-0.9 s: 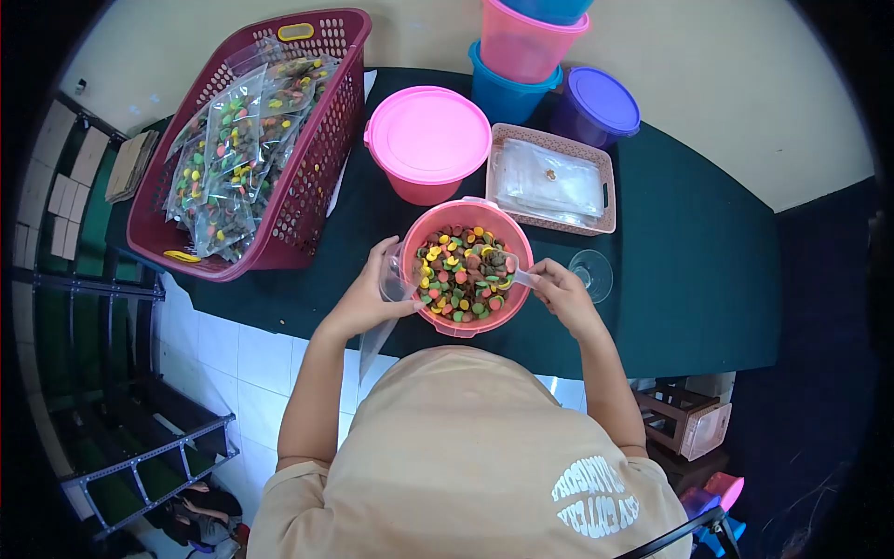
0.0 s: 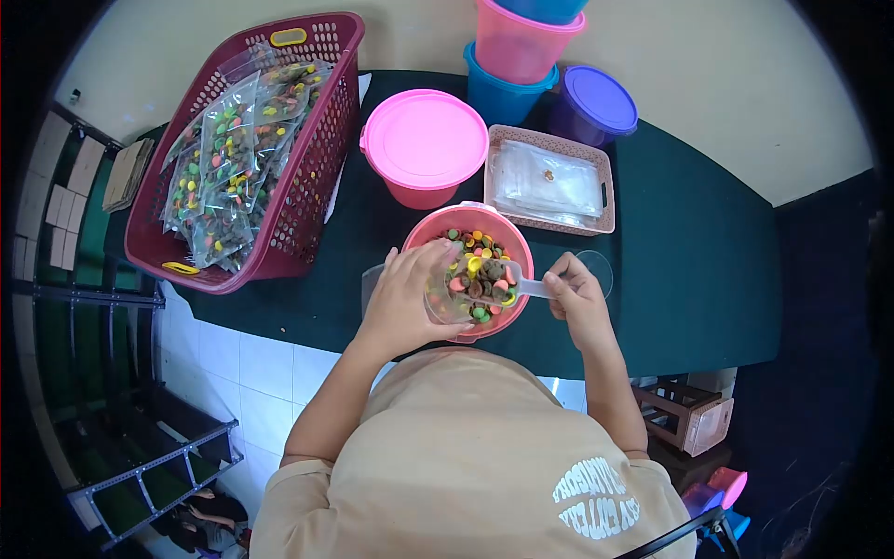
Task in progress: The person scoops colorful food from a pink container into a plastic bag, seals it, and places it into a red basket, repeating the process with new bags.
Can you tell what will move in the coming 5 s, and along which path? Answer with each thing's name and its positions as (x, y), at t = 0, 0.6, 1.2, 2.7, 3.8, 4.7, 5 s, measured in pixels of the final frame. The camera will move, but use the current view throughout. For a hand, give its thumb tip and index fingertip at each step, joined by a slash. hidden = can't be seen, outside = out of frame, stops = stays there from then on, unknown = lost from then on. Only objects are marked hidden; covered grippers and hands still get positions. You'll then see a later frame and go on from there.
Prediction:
clear plastic scoop: (514, 285) (503, 275) (531, 231) (476, 285) (502, 273) (503, 181) (503, 282)
clear plastic zip bag: (419, 296) (433, 313) (350, 299) (393, 312) (418, 302) (377, 309) (353, 310)
open pink container of colorful snacks: (468, 271) (468, 271) (468, 271) (486, 277) (461, 276) stops
left hand: (461, 328)/(447, 245) (471, 328)/(465, 226) (361, 280)/(368, 215) (413, 293)/(412, 246) (453, 331)/(442, 246) (373, 292)/(408, 200) (383, 282)/(364, 241)
right hand: (547, 273)/(551, 283) (517, 271)/(531, 247) (573, 224)/(572, 219) (499, 283)/(501, 276) (529, 254)/(542, 240) (586, 136)/(594, 114) (516, 270)/(525, 264)

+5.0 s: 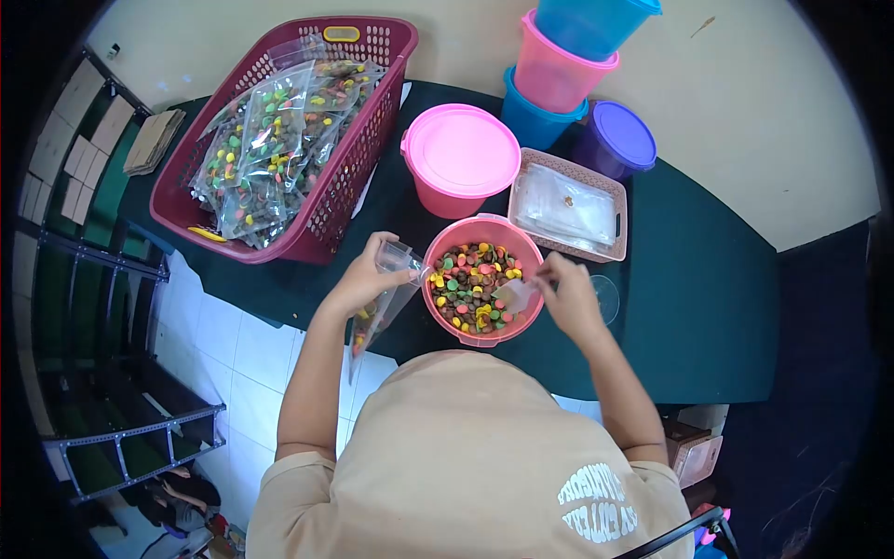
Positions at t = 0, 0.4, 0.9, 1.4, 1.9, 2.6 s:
clear plastic scoop: (524, 291) (507, 311) (512, 290) (534, 266) (523, 275) (612, 314)
clear plastic zip bag: (379, 300) (415, 310) (417, 301) (403, 293) (457, 302) (384, 271)
open pink container of colorful snacks: (482, 279) (504, 285) (503, 277) (493, 277) stops
left hand: (412, 276)/(397, 237) (439, 270)/(435, 245) (448, 280)/(437, 240) (442, 293)/(413, 236) (492, 329)/(483, 236) (328, 233)/(367, 179)
right hand: (537, 280)/(546, 276) (530, 308)/(538, 305) (546, 291)/(550, 292) (574, 263)/(579, 266) (564, 272)/(568, 264) (637, 321)/(638, 322)

